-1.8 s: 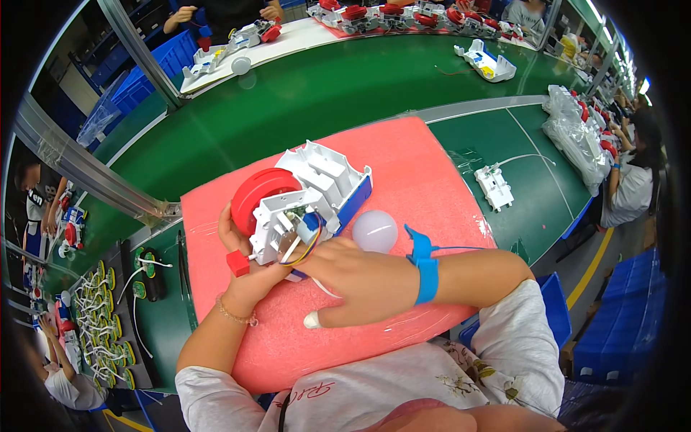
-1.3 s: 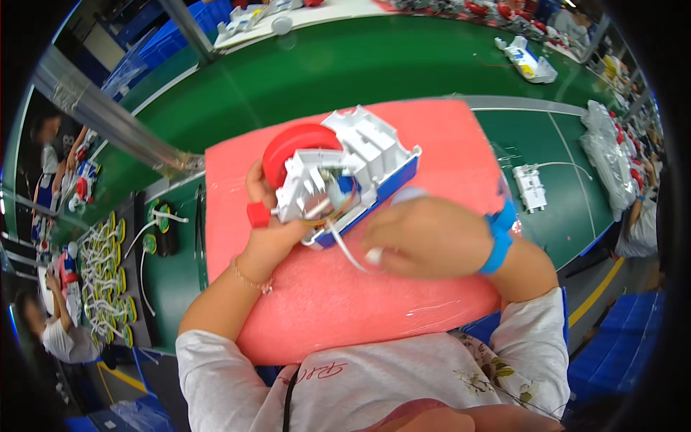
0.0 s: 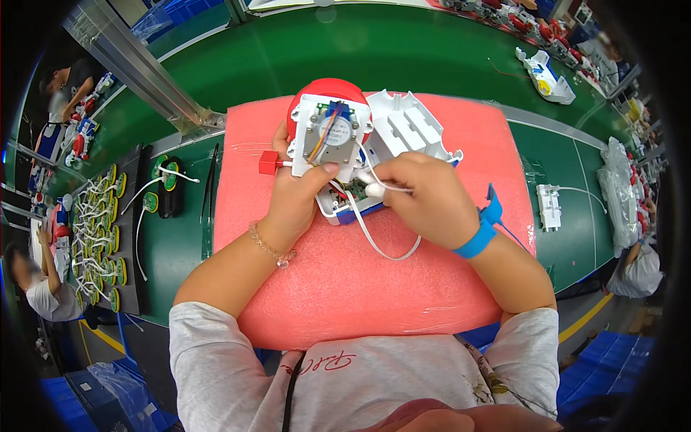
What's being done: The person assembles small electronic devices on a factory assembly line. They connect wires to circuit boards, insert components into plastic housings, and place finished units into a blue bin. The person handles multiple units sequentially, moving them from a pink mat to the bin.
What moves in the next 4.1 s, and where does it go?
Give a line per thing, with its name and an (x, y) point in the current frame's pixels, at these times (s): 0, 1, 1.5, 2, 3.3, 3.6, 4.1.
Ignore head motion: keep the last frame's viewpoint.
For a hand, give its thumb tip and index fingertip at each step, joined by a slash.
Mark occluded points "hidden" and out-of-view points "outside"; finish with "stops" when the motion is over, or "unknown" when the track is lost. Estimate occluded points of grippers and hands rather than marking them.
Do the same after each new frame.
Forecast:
white motor assembly with red dome: (327, 127) (335, 130) (320, 144) (294, 164) (280, 193) (284, 197) (294, 187)
left hand: (333, 166)/(298, 120) (344, 170)/(306, 121) (333, 182)/(289, 137) (301, 198)/(264, 159) (224, 224)/(260, 198) (250, 227)/(258, 203) (263, 213)/(263, 183)
right hand: (383, 192)/(379, 177) (406, 161)/(393, 153) (399, 167)/(383, 163) (364, 176)/(353, 171) (343, 205)/(333, 194) (354, 210)/(344, 197) (366, 195)/(344, 187)

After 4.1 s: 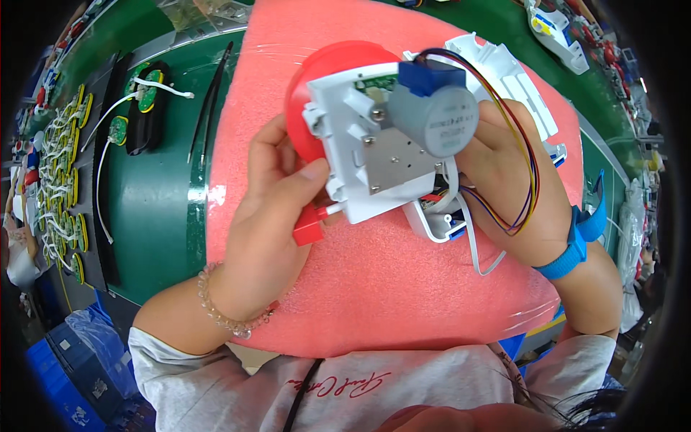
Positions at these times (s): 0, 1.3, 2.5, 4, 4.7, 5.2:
white motor assembly with red dome: (373, 130) (361, 126) (334, 114) (333, 121) (329, 124) (337, 124)
left hand: (314, 166)/(308, 110) (288, 148)/(307, 105) (292, 142)/(303, 103) (291, 157)/(293, 108) (280, 164)/(287, 104) (284, 167)/(293, 103)
right hand: (467, 169)/(440, 147) (452, 162)/(418, 99) (430, 155)/(429, 149) (471, 160)/(465, 158) (459, 147)/(447, 151) (458, 150)/(448, 149)

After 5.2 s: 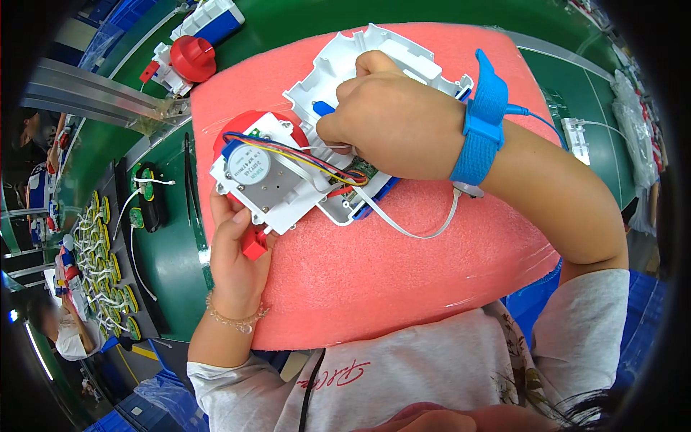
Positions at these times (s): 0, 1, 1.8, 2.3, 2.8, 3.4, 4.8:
white motor assembly with red dome: (265, 167) (272, 168) (269, 165) (272, 170) (266, 164) (254, 180) (240, 146)
white and blue plastic housing: (367, 103) (367, 103) (367, 103) (367, 103) (361, 97) (381, 95) (395, 122)
left hand: (234, 212)/(233, 165) (253, 211)/(242, 164) (249, 202)/(243, 163) (256, 210)/(243, 164) (244, 198)/(236, 161) (217, 207)/(217, 170) unknown
right hand: (361, 142)/(353, 146) (351, 153)/(355, 147) (354, 145)/(357, 142) (343, 133)/(344, 130) (379, 130)/(366, 129) (350, 158)/(348, 159) (413, 74)/(377, 40)

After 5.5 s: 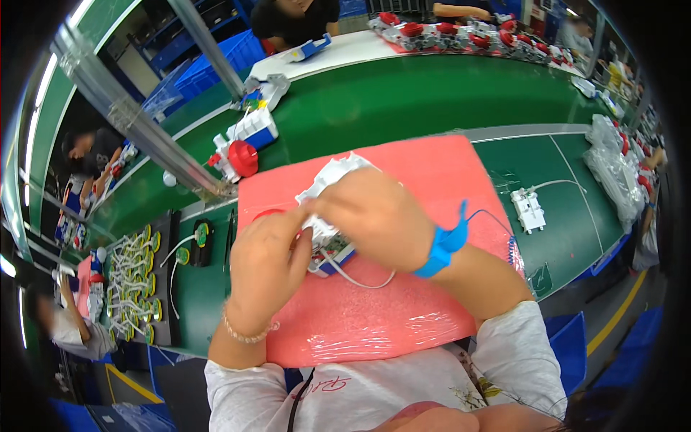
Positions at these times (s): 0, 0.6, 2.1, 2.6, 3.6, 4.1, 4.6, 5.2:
oval green and yellow circuit board with white cable: (220, 222) (285, 245) (336, 231) (340, 225) (345, 241) (343, 243) (348, 250) (345, 307)
left hand: (306, 231)/(306, 212) (242, 201)/(282, 174) (320, 195)/(332, 183) (310, 184)/(321, 176) (325, 199)/(331, 191) (330, 206)/(336, 195) (341, 213)/(344, 204) (250, 161)/(224, 137)
right hand: (338, 220)/(315, 204) (352, 175)/(338, 178) (346, 225)/(339, 221) (350, 220)/(338, 215) (340, 228)/(331, 226) (339, 232)/(330, 226) (332, 234)/(318, 226) (344, 239)/(345, 237)

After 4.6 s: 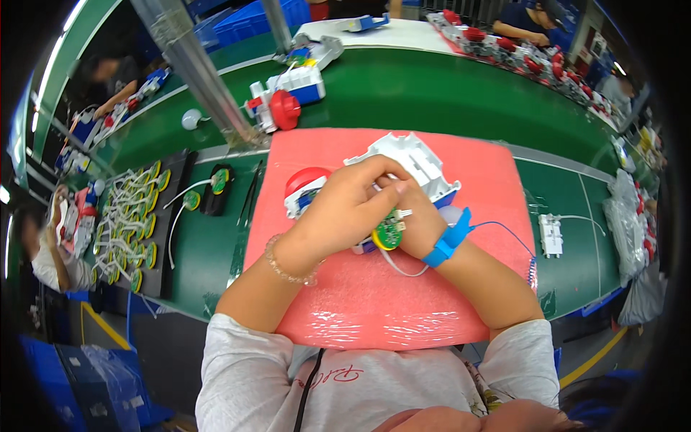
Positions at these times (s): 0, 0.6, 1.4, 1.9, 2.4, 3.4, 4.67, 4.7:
white motor assembly with red dome: (306, 191) (306, 191) (306, 191) (306, 191) (306, 191) (314, 205) (316, 199) (317, 199)
white and blue plastic housing: (407, 176) (403, 175) (401, 170) (403, 171) (392, 180) (382, 188) (398, 175) (397, 174)
oval green and yellow circuit board with white cable: (388, 230) (374, 287) stops
white motor assembly with red dome: (274, 109) (279, 111) (307, 97) (214, 104) stops
white and blue plastic housing: (298, 84) (298, 84) (311, 72) (240, 86) stops
left hand: (405, 189)/(405, 181) (290, 115)/(268, 86) (314, 81)/(296, 81) (288, 113)/(288, 101) (283, 228)/(281, 202) (329, 230)/(301, 170) (325, 240)/(299, 180) (325, 241)/(298, 181)
right hand: (372, 210)/(359, 198) (382, 217)/(383, 216) (382, 220)/(382, 219) (386, 218)/(385, 219) (387, 208)/(378, 201) (422, 204)/(407, 194) (390, 208)/(390, 208) (389, 208)/(390, 209)

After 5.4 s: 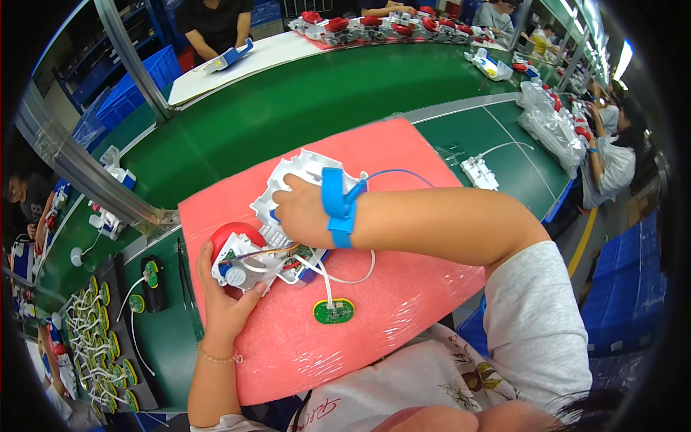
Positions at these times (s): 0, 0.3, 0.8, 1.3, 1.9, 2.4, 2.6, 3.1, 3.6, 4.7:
white motor assembly with red dome: (243, 260) (242, 260) (238, 265) (240, 266) (244, 261) (245, 259) (245, 258) (246, 259) (249, 255) (221, 247)
right hand: (304, 228)/(306, 224) (288, 221)/(286, 216) (296, 222)/(291, 219) (285, 230)/(294, 221) (314, 212)/(311, 217) (311, 223)/(312, 222) (311, 221)/(313, 222) (318, 232)/(317, 230) (319, 224)/(314, 222) (338, 200)/(325, 170)

